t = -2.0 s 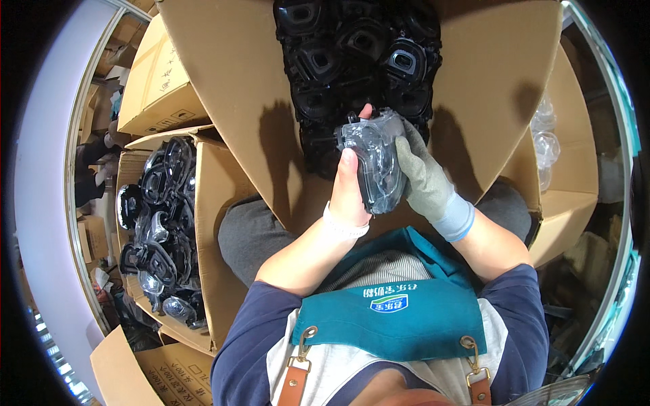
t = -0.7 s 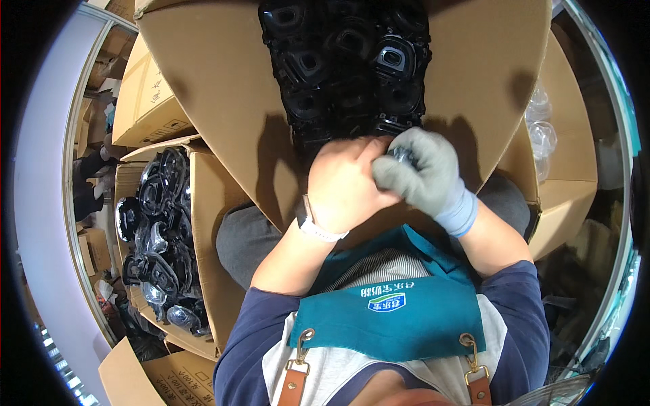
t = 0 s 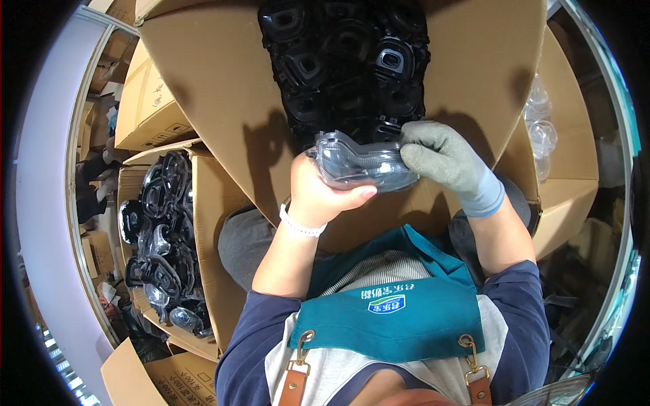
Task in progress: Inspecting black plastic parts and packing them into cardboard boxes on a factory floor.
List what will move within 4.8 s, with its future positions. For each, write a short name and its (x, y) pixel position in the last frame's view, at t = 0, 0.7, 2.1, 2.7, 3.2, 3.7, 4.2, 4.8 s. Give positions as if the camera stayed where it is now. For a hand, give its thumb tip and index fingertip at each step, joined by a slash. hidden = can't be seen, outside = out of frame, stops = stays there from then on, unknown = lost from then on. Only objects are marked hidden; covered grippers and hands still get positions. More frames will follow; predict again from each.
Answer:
black plastic lamp housing with clear lens: (366, 164) (365, 172) (361, 192) (396, 191) (407, 180) (405, 183) (370, 185) (358, 298)
left hand: (372, 193)/(355, 163) (354, 200)/(344, 154) (345, 199)/(326, 177) (400, 217)/(379, 201) (389, 206)/(373, 185) (397, 207)/(373, 190) (361, 204)/(341, 180) (351, 317)/(343, 304)
right hand: (399, 155)/(404, 167) (380, 211)/(405, 173) (376, 228)/(389, 192) (409, 185)/(407, 172) (437, 142)/(427, 149) (444, 137)/(431, 152) (392, 198)/(395, 153) (372, 313)/(376, 284)

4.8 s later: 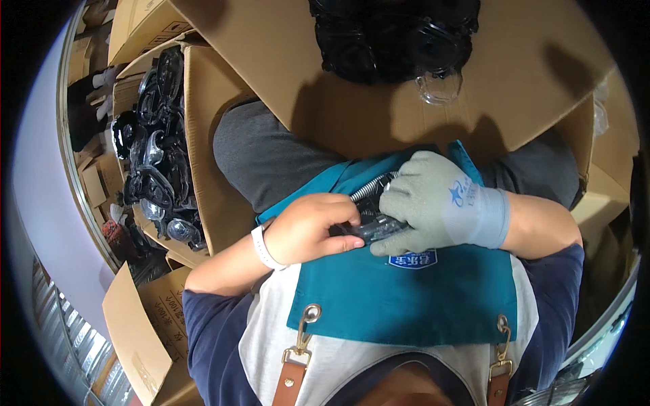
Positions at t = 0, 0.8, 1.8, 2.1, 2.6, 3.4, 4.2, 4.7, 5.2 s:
black plastic lamp housing with clear lens: (372, 225) (391, 187) (131, 217) (155, 245) (165, 213) hidden hidden hidden hidden
black waist bag: hidden hidden hidden hidden hidden (565, 389) (565, 389) (564, 367) (564, 390)
cardboard box of black plastic parts: (396, 41) (396, 41) (396, 41) (396, 41) (396, 41) outside outside outside outside
left hand: (360, 248)/(352, 230) (363, 226)/(345, 206) (120, 254)/(116, 226) (148, 265)/(148, 248) (185, 221)/(173, 232) (248, 38)/(242, 28) outside outside outside
right hand: (385, 248)/(397, 212) (404, 220)/(394, 125) (410, 75)/(432, 57) (426, 88)/(441, 64) (430, 83)/(432, 66) (579, 157)/(618, 172) unknown

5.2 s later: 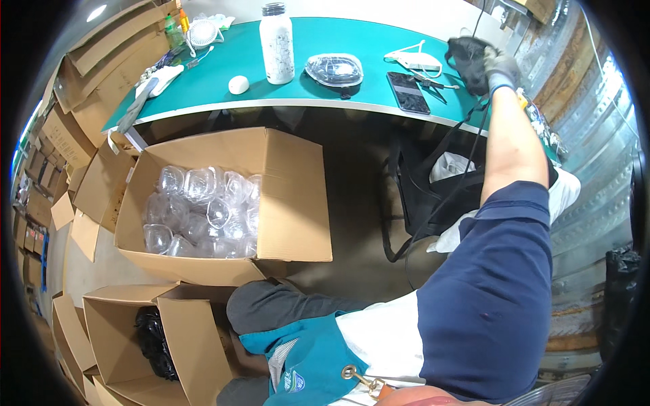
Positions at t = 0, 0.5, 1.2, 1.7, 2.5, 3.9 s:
black waist bag: (469, 63) (539, 41) (495, 110) (492, 111) (492, 111) hidden
left hand: outside outside outside (189, 379)/(177, 373) (207, 371)/(194, 368) (292, 395)/(283, 388)
right hand: (487, 46)/(494, 49) (552, 24)/(561, 30) (499, 72)/(507, 75) (483, 75)/(493, 74) (331, 53)/(351, 34) (302, 345)/(290, 313)

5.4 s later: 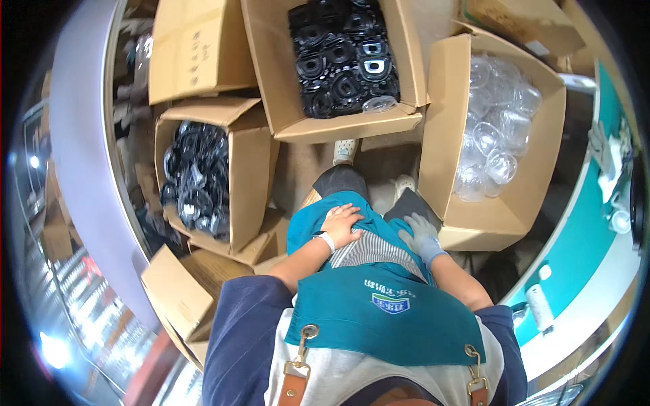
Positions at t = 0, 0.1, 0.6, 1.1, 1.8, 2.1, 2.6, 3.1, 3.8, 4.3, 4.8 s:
woven tan seat cushion: (311, 199) (311, 199) (311, 199) (301, 246) (302, 272) (303, 288) (322, 246) (315, 246) hidden hidden hidden
left hand: (357, 233)/(360, 220) (349, 239)/(349, 227) (350, 282)/(345, 281) (368, 234)/(342, 248) (343, 291)/(333, 291) (343, 306)/(335, 307) (368, 236)/(362, 233) (326, 258)/(323, 248) (386, 221)/(382, 211) (403, 241)/(395, 231) (407, 243)/(396, 233)
right hand: (402, 233)/(409, 216) (422, 241)/(427, 228) (487, 219)/(490, 214) (376, 211)/(378, 204) (386, 194)/(392, 190) (399, 182)/(404, 178) (417, 252)/(418, 229) (447, 272)/(451, 254) (418, 291)/(422, 278) (393, 266)/(394, 254) (415, 277)/(408, 271)

